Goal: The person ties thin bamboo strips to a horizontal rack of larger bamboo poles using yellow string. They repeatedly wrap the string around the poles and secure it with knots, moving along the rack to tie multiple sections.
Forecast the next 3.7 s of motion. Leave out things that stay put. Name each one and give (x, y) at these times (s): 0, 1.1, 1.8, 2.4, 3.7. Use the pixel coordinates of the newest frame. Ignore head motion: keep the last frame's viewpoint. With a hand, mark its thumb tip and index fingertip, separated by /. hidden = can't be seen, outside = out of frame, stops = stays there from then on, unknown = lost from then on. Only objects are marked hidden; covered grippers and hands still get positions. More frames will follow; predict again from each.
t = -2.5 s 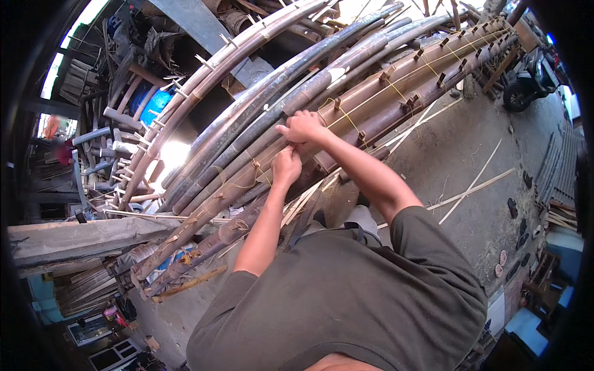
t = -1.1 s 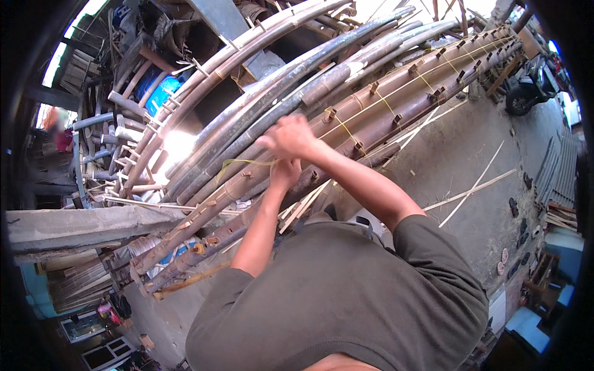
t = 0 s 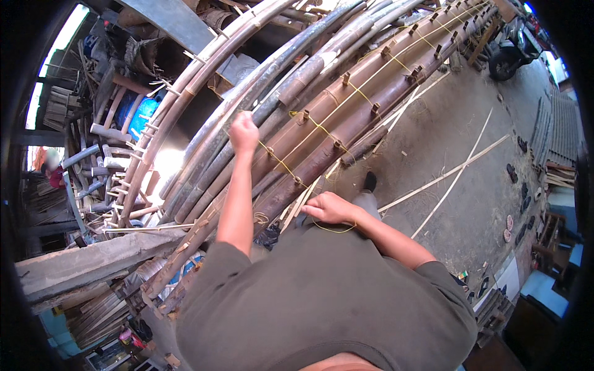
long thin bamboo strip: (445, 175) (477, 168) (465, 170) (521, 119) (469, 19)
left hand: (247, 114)/(250, 113) (412, 174)/(407, 163) (422, 168)/(418, 159) (465, 137)/(461, 130) (445, 9)/(436, 5)
right hand: (304, 210)/(315, 214) (435, 191)/(432, 194) (430, 195)/(432, 197) (514, 127)/(515, 128) (487, 59)/(483, 60)

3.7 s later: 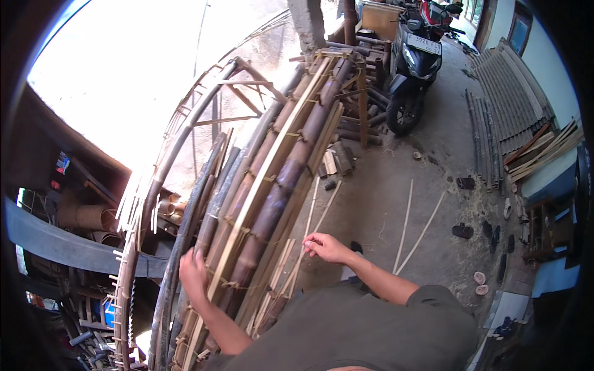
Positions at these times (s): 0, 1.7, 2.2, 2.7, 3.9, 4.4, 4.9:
left hand: (198, 252)/(191, 249) (323, 86)/(319, 89) (321, 84)/(319, 88) (303, 70)/(307, 73) (333, 67)/(331, 72) (301, 66)/(299, 72) (307, 116)/(302, 117)
right hand: (307, 243)/(304, 246) (333, 77)/(330, 80) (296, 75)/(302, 81) (345, 94)/(352, 99) (350, 64)/(356, 67) (352, 72)/(358, 75) (327, 94)/(324, 97)

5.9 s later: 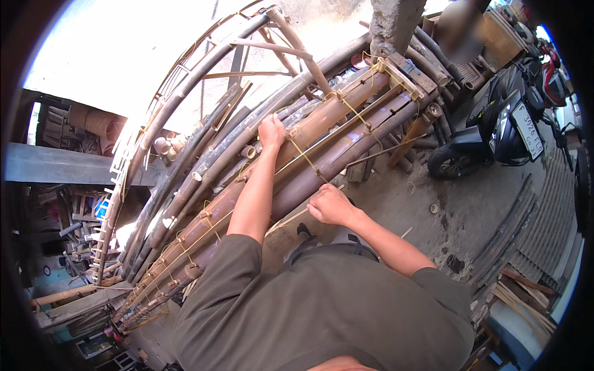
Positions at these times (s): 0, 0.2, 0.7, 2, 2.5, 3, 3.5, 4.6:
yellow string: (212, 227) (212, 227) (212, 227) (204, 231) (208, 242) (215, 228) stops
yellow string: hidden hidden (188, 245) (188, 245) (188, 245) (193, 220) (198, 196) (193, 249)
left hand: (279, 111)/(276, 113) (260, 129)/(256, 125) (258, 187)/(260, 181) (222, 219)/(221, 217) (216, 220)/(219, 218) (205, 175)/(210, 172) (198, 188)/(196, 181) (195, 240)/(199, 239)
right hand: (309, 207)/(316, 208) (282, 233)/(280, 230) (224, 175)/(241, 169) (188, 232)/(193, 238) (212, 258)/(225, 258) (228, 262)/(239, 266) (234, 260)/(241, 260) (179, 269)/(191, 270)

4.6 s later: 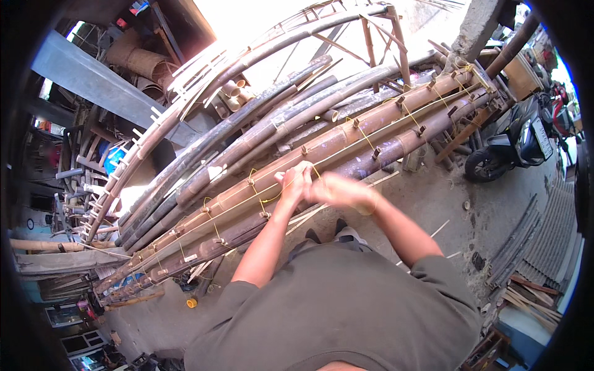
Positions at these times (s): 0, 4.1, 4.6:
yellow string: (316, 173) (174, 286) (174, 286)
right hand: (305, 188)/(317, 195) outside (441, 303)/(433, 275)

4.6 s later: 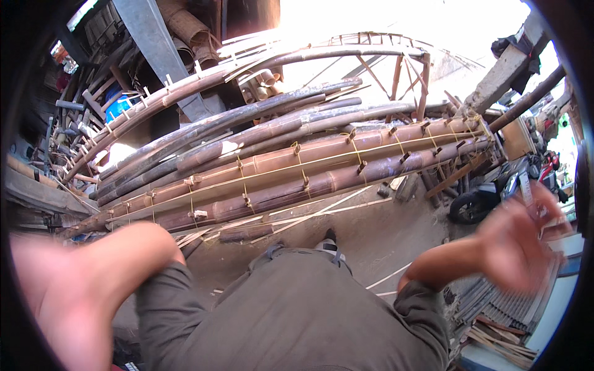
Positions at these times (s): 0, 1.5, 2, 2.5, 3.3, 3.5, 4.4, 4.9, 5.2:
left hand: (62, 189)/(55, 123) (296, 121)/(297, 125) (239, 170)/(239, 171) (244, 176)/(246, 174) (241, 142)/(243, 142) (197, 172)/(200, 168) (193, 191)/(195, 191) (197, 157)/(199, 155) (158, 199)/(160, 196)
right hand: (506, 169)/(498, 160) (290, 213)/(299, 220) (257, 214)/(252, 216) (227, 151)/(239, 156) (227, 230)/(233, 231) (201, 231)/(196, 231) (179, 236)/(192, 239) (186, 238)/(191, 237) (164, 237)/(162, 239)

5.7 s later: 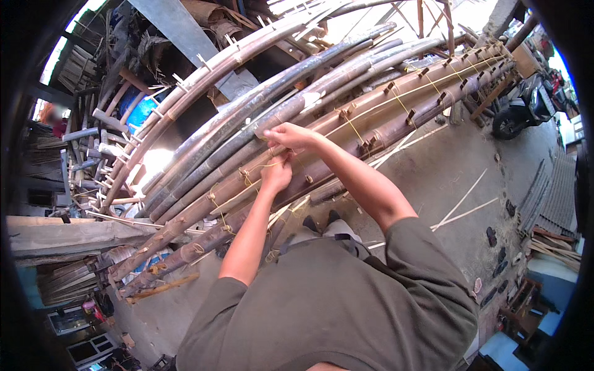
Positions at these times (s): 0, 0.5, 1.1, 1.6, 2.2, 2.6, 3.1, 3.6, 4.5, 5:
yellow string: (281, 156) (296, 162) (293, 165) (293, 165) (293, 165) (293, 165) (293, 165) (293, 165) (293, 165) hidden
yellow string: (251, 185) (241, 198) (235, 205) (244, 201) (250, 193) (250, 193) (250, 193) (250, 193) (250, 193) hidden
yellow string: (221, 215) (221, 215) (221, 215) (221, 215) (221, 215) (209, 207) (199, 217) (219, 241) (221, 213) hidden
left hand: (289, 159)/(290, 155) (278, 114)/(281, 117) (257, 192)/(251, 184) (249, 187)/(250, 186) (227, 151)/(226, 148) (229, 212)/(226, 205) (222, 207)/(226, 208) (222, 209)/(224, 215) (205, 174)/(211, 174) (277, 151)/(279, 138)
right hand: (267, 130)/(277, 140) (300, 210)/(309, 211) (260, 196)/(255, 203) (244, 216)/(259, 220) (241, 250)/(242, 247) (205, 221)/(206, 227) (179, 212)/(194, 230) (230, 265)/(233, 275) (260, 252)/(268, 256) (358, 253)/(349, 253)

